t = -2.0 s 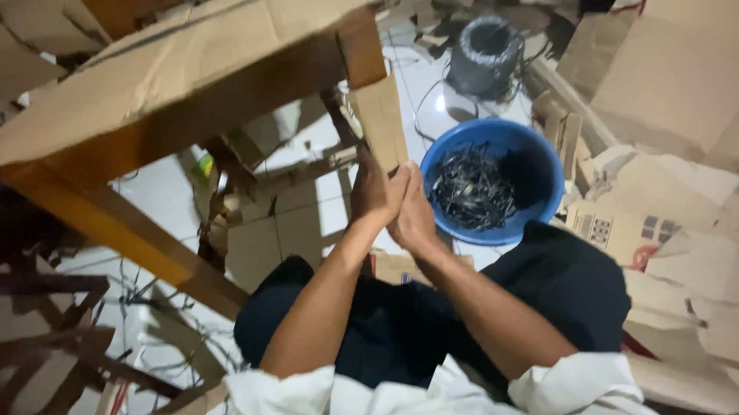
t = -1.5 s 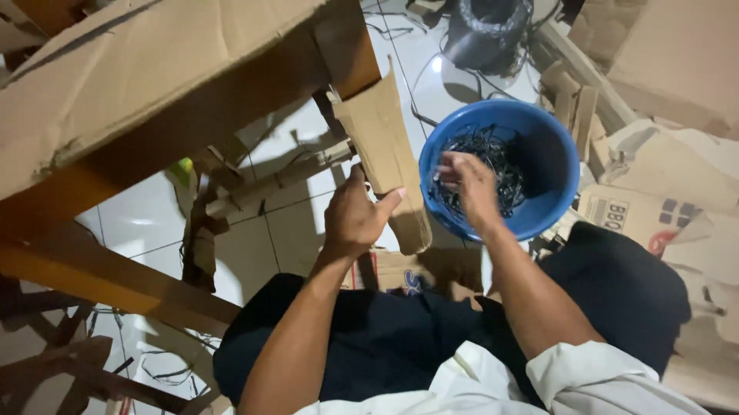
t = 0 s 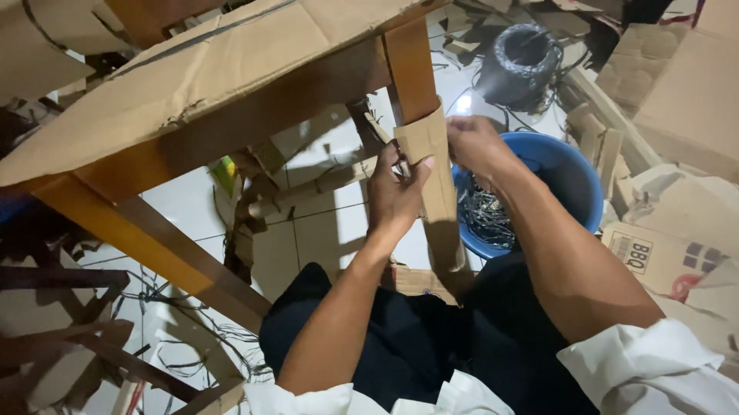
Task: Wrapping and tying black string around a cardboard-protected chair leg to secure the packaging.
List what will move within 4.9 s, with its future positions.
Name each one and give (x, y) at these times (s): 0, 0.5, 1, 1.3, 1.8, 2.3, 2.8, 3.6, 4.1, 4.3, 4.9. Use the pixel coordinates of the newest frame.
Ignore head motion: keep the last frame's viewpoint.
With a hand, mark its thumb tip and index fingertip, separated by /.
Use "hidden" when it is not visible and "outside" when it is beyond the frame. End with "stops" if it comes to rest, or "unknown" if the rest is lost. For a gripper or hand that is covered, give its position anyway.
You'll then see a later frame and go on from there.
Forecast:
folded brown cardboard sleeve: (434, 184) (432, 159) (428, 171) (429, 170) (430, 175) (429, 171) (432, 175) (429, 178) (433, 178) stops
left hand: (431, 159)/(403, 146) (439, 163)/(415, 151) (431, 172)/(412, 164) (430, 169)/(404, 159) (433, 160)/(414, 156) (401, 135)/(405, 137) (407, 137)/(402, 147) (379, 140)/(388, 150) (411, 158)/(422, 165) (413, 154)/(424, 157) (432, 153)/(438, 161)
right hand: (436, 126)/(430, 138) (452, 87)/(454, 102) (436, 94)/(434, 109) (445, 104)/(440, 115) (434, 124)/(429, 135) (423, 133)/(413, 137) (422, 125)/(415, 133) (447, 107)/(428, 132) (401, 125)/(426, 89) (451, 112)/(455, 89) (462, 184)/(453, 186)

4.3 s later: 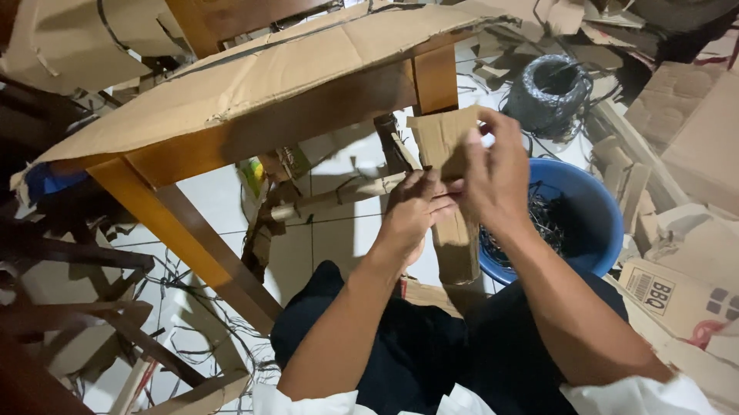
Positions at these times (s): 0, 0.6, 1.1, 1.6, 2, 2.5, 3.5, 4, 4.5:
folded brown cardboard sleeve: (451, 194) (450, 190) (451, 195) (451, 194) (450, 196) (448, 200) (443, 180) stops
black string piece: hidden (467, 192) (468, 169) (454, 176) (442, 174) (446, 172) (442, 169) (439, 165) (447, 160)
left hand: (433, 171)/(443, 175) (451, 172)/(457, 180) (450, 178)/(456, 191) (445, 178)/(455, 170) (437, 170)/(444, 162) (443, 161)/(446, 164) (434, 161)/(435, 159) (436, 156)/(438, 160) (445, 165)/(444, 153)
right hand: (471, 135)/(477, 114) (477, 203)/(469, 205) (481, 183)/(472, 189) (472, 184)/(462, 196) (466, 215)/(462, 222) (458, 245)/(471, 245) (451, 272)/(467, 259) (444, 186)/(451, 172) (450, 190)/(448, 196)

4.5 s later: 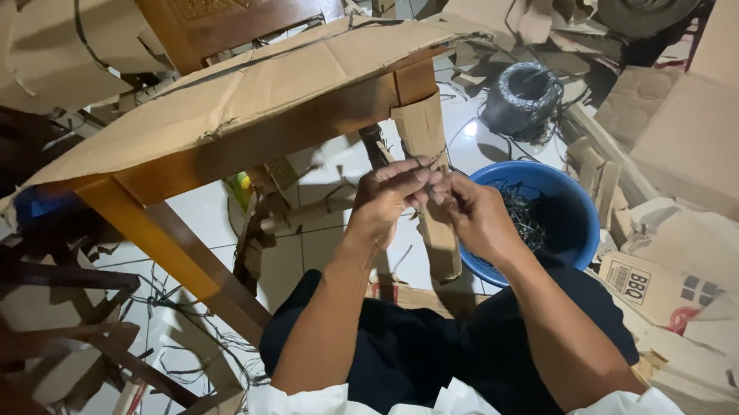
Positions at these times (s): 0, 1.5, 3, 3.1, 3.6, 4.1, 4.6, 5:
black string piece: (432, 167) (417, 159) (424, 148) (424, 148) (436, 144) (440, 143) (440, 136) (432, 135)
left hand: (430, 172)/(429, 161) (420, 170)/(415, 170) (391, 139)/(400, 148) (388, 138)/(400, 150) (421, 143)/(419, 148) (427, 141)/(440, 132) (431, 146)/(439, 147) (426, 142)/(430, 138)
right hand: (436, 195)/(435, 201) (430, 162)/(417, 148) (474, 121)/(474, 132) (473, 121)/(472, 131) (483, 124)/(475, 142) (447, 154)/(455, 167) (463, 134)/(455, 134) (453, 148)/(449, 153)

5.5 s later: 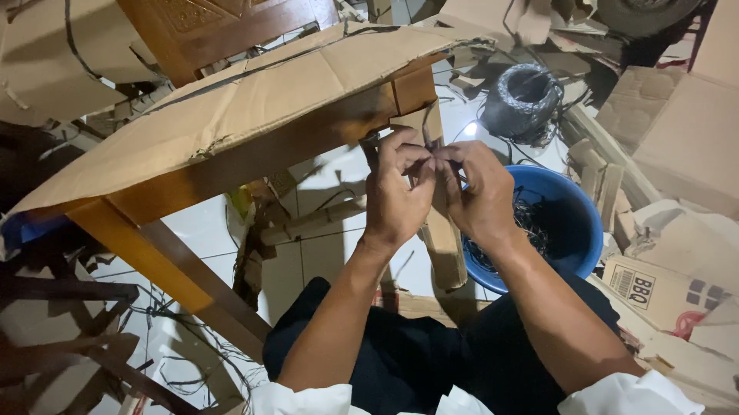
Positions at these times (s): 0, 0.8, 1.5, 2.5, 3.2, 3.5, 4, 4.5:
folded brown cardboard sleeve: (435, 198) (435, 198) (435, 198) (435, 198) (437, 184) (433, 184) (434, 183) (439, 186)
black string piece: hidden hidden hidden hidden hidden hidden (533, 251) (532, 202)
left hand: (428, 164)/(413, 132) (421, 167)/(411, 149) (424, 173)/(428, 167) (415, 185)/(402, 173) (436, 234)/(416, 215) (433, 230)/(416, 215) (440, 229)/(418, 216) (442, 229)/(421, 217)
right hand: (441, 158)/(437, 158) (439, 160)/(433, 164) (436, 163)/(434, 168) (443, 195)/(447, 168) (437, 244)/(463, 187) (513, 206)/(512, 200) (536, 243)/(542, 245) (542, 167)/(545, 166)

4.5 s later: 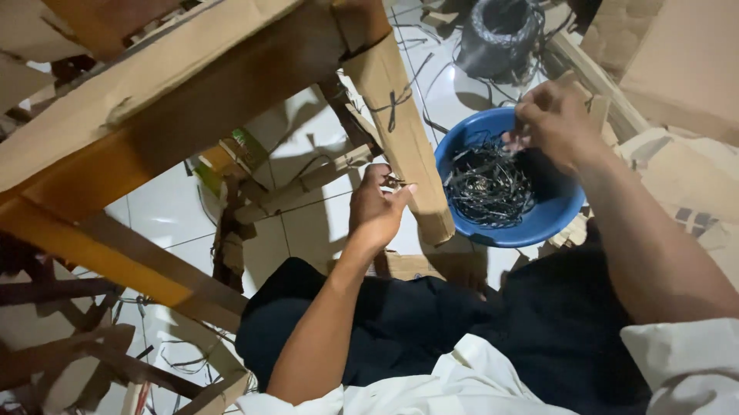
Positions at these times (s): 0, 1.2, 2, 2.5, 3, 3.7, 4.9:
black string piece: (508, 148) (430, 144) (431, 139) (432, 136) (401, 174) (420, 143) (408, 134)
left hand: (413, 187)/(392, 176) (409, 190)/(381, 116) (418, 191)/(377, 126) (416, 188)/(387, 176) (392, 175)/(387, 182) (402, 165)/(418, 154) (403, 148)/(398, 130)
right hand: (515, 107)/(520, 105) (435, 152)/(420, 151) (415, 143)/(405, 135) (436, 115)/(440, 129) (416, 168)/(419, 180) (416, 183)/(427, 190) (418, 164)/(410, 155)

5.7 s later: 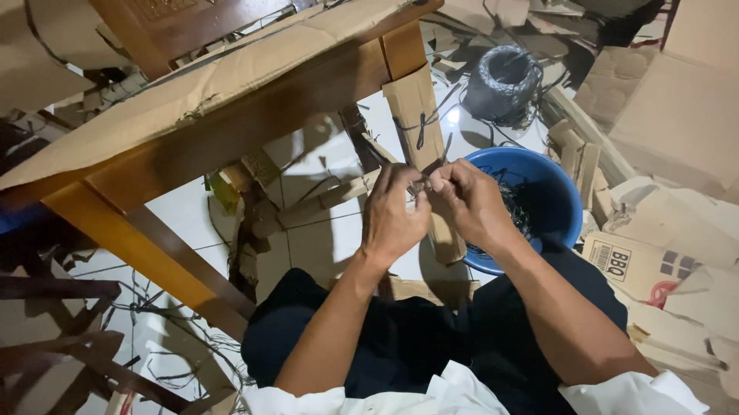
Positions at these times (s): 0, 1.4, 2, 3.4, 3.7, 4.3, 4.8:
black string piece: (427, 181) (428, 180) (425, 179) (412, 173) (414, 175) (431, 170) (440, 166)
left hand: (420, 194)/(419, 176) (407, 177)/(420, 172) (405, 168)/(414, 176) (382, 167)/(378, 161) (417, 188)/(421, 194) (420, 168)/(422, 161) (434, 176)/(439, 166)
right hand: (439, 177)/(438, 189) (455, 154)/(444, 172) (446, 157)/(437, 172) (446, 150)/(438, 168) (448, 148)/(438, 167) (447, 156)/(441, 167) (443, 167)/(448, 176)

